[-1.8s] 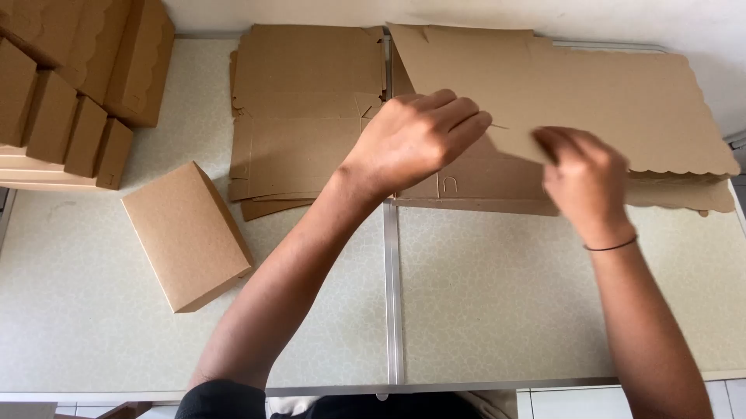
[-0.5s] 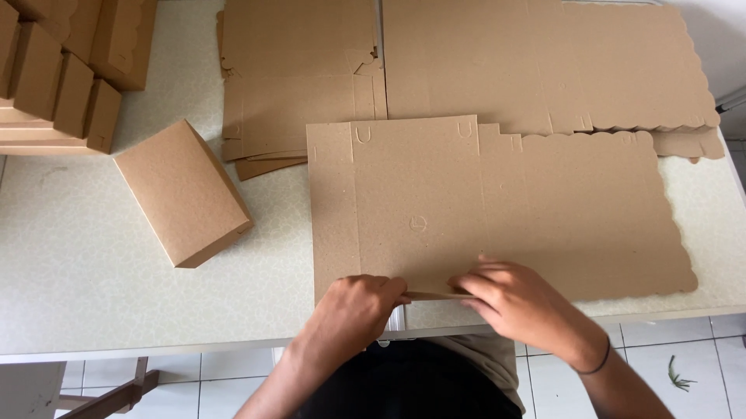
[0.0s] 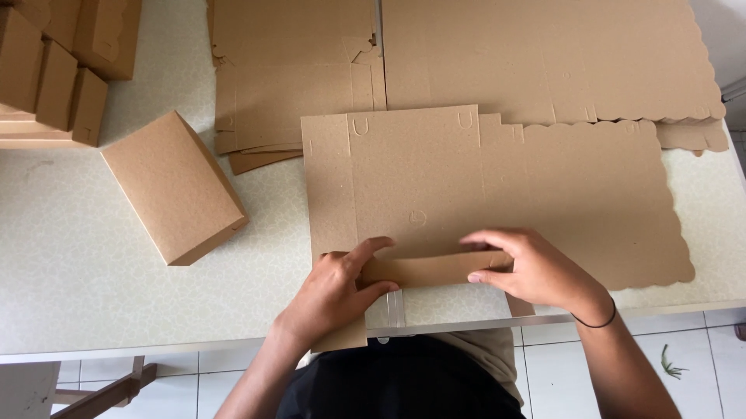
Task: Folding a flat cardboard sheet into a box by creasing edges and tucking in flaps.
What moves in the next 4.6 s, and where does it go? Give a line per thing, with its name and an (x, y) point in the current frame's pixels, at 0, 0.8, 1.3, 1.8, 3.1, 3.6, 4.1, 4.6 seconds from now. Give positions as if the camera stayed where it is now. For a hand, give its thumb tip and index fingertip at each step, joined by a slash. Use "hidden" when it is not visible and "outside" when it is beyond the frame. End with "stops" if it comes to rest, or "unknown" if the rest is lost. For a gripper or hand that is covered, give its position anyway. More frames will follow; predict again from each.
flat brown cardboard box blank with scalloped edge: (492, 204) (498, 198) (498, 202) (497, 196) (514, 199) (515, 201) stops
left hand: (386, 289)/(391, 243) (367, 296)/(427, 257) (441, 303)/(438, 242) (450, 308)/(432, 239) (364, 271)/(353, 279) (358, 276)/(371, 249) (357, 264)/(358, 243) (348, 264)/(353, 236)
right hand: (473, 276)/(461, 247) (468, 266)/(467, 214) (466, 255)/(453, 221) (434, 301)/(434, 249) (398, 307)/(396, 258) (373, 269)/(396, 243) (373, 264)/(389, 231) (373, 278)/(389, 230)

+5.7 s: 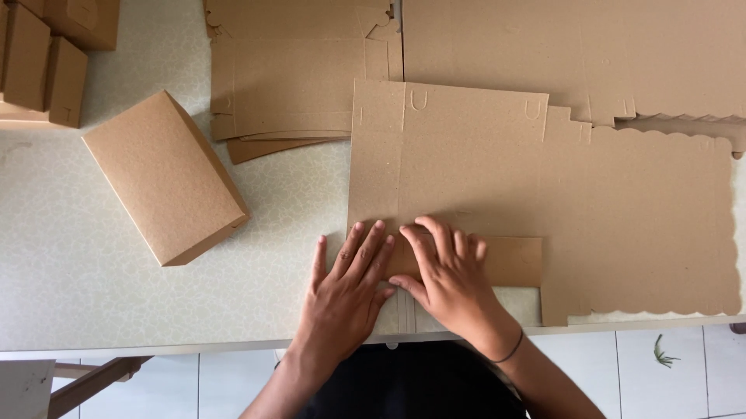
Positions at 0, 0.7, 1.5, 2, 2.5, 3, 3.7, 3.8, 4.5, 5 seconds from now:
flat brown cardboard box blank with scalloped edge: (542, 209) (540, 209) (543, 211) (540, 208) (540, 209) (527, 217) (537, 230) (538, 230) (539, 232) (533, 231)
left hand: (397, 288)/(393, 238) (391, 251)/(387, 250) (384, 241)/(373, 215) (336, 254)/(353, 237) (377, 316)/(376, 273) (370, 246)/(364, 207) (350, 171)/(367, 136) (348, 173)/(367, 147) (385, 245)/(375, 186) (373, 240)/(371, 192)
right hand: (391, 278)/(408, 230) (406, 264)/(409, 227) (407, 268)/(395, 240) (413, 272)/(388, 259) (407, 270)/(387, 254) (386, 307)/(369, 272) (463, 173)/(463, 130) (458, 173)/(461, 141) (460, 173)/(453, 169) (397, 230)/(385, 190)

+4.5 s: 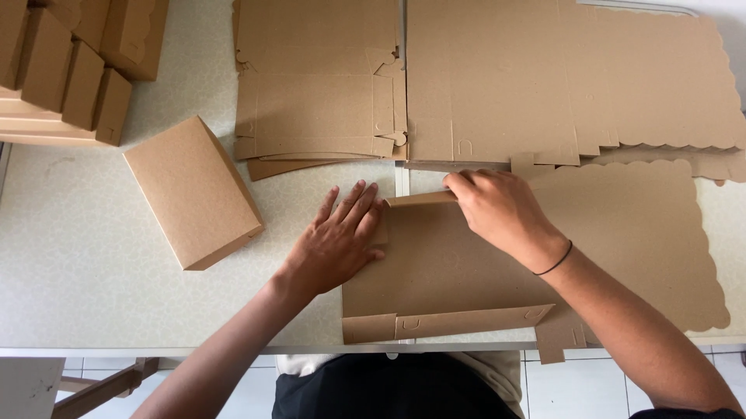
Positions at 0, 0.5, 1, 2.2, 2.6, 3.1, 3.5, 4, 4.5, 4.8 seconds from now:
flat brown cardboard box blank with scalloped edge: (532, 247) (526, 245) (518, 246) (517, 247) (509, 252) stops
left hand: (389, 258)/(381, 203) (378, 252)/(378, 209) (346, 245)/(361, 220) (352, 247)/(359, 223) (350, 260)/(354, 203) (358, 271)/(350, 192) (355, 268)/(354, 191) (356, 270)/(356, 193) (356, 269)/(358, 199) (355, 271)/(358, 207)
right hand: (459, 193)/(452, 189) (400, 244)/(390, 207) (392, 247)/(380, 209) (388, 249)/(379, 215) (377, 250)/(375, 228) (377, 274)/(353, 237) (365, 277)/(343, 234) stops

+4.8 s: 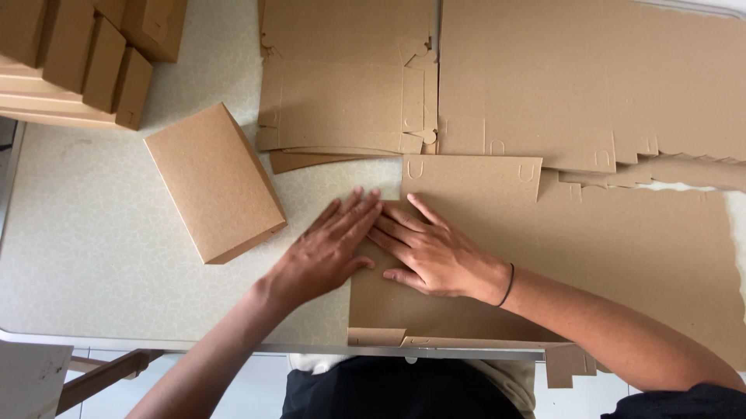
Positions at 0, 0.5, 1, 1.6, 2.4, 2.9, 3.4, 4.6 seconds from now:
flat brown cardboard box blank with scalloped edge: (543, 261) (547, 264) (543, 276) (541, 286) (549, 285) (550, 286) (550, 285) (510, 273)
left hand: (378, 273)/(384, 207) (380, 265)/(383, 207) (373, 257)/(402, 221) (357, 265)/(398, 219) (447, 289)/(451, 216) (448, 293)/(455, 218) (450, 286)/(470, 230) (393, 274)/(471, 238)
right hand: (382, 278)/(367, 231) (386, 282)/(377, 221) (458, 197)/(455, 164) (449, 262)/(440, 225) (452, 285)/(483, 217) (452, 284)/(479, 220) (466, 282)/(493, 217) (528, 208)/(527, 196)

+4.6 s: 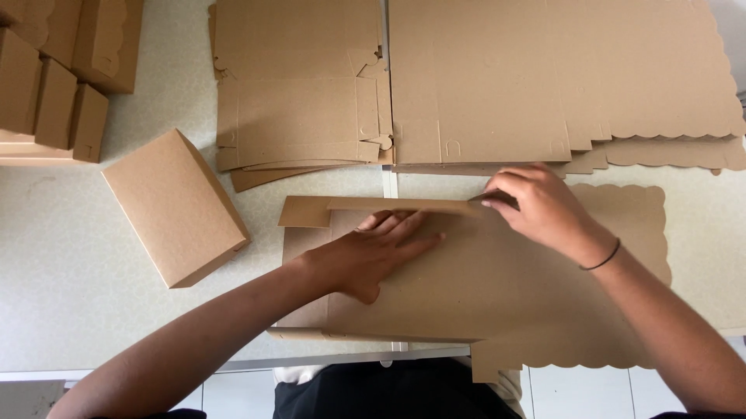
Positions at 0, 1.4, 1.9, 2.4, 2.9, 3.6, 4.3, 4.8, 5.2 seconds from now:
left hand: (362, 281)/(435, 239) (486, 191)/(513, 173) (495, 205)/(499, 194) (510, 196)/(504, 194) (508, 193)/(505, 195) (507, 193)/(509, 194) (512, 204)/(515, 211) (483, 214)/(489, 219) (479, 221)/(481, 226)
right hand: (489, 204)/(487, 193) (508, 216)/(523, 182) (516, 220)/(521, 196) (519, 224)/(520, 203) (516, 226)/(517, 205) (516, 224)/(518, 205) (521, 225)/(528, 212) (513, 222)/(516, 209) (508, 229)/(509, 212)

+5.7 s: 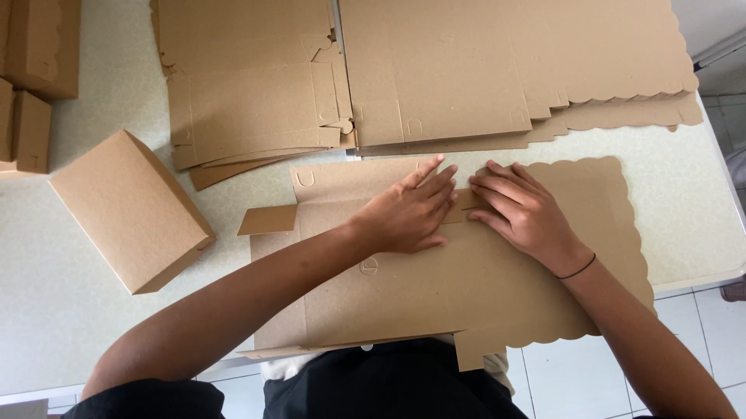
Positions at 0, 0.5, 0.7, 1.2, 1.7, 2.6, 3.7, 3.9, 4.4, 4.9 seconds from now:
flat brown cardboard box blank with scalloped edge: (450, 256) (450, 255) (449, 255) (448, 254) (449, 254) (447, 253) (389, 241) (369, 236) stops
assembled brown cardboard box: (131, 212) (131, 212) (131, 212) (131, 212) (131, 212) (131, 212) (99, 198) (73, 215) stops
left hand: (445, 245)/(451, 198) (446, 240)/(449, 193) (446, 239)/(451, 187) (452, 240)/(450, 188) (449, 237)/(445, 192) (444, 229)/(444, 196) (374, 207)/(411, 183) (431, 207)/(445, 155) (427, 195)/(437, 167) (441, 202)/(459, 182)
right hand: (469, 215)/(471, 189) (461, 241)/(455, 218) (456, 254)/(451, 221) (450, 256)/(444, 219) (439, 257)/(436, 218) (438, 258)/(441, 207) (463, 178)/(463, 168) (443, 175)/(448, 165) (486, 177)/(489, 166) (489, 195)/(482, 175)

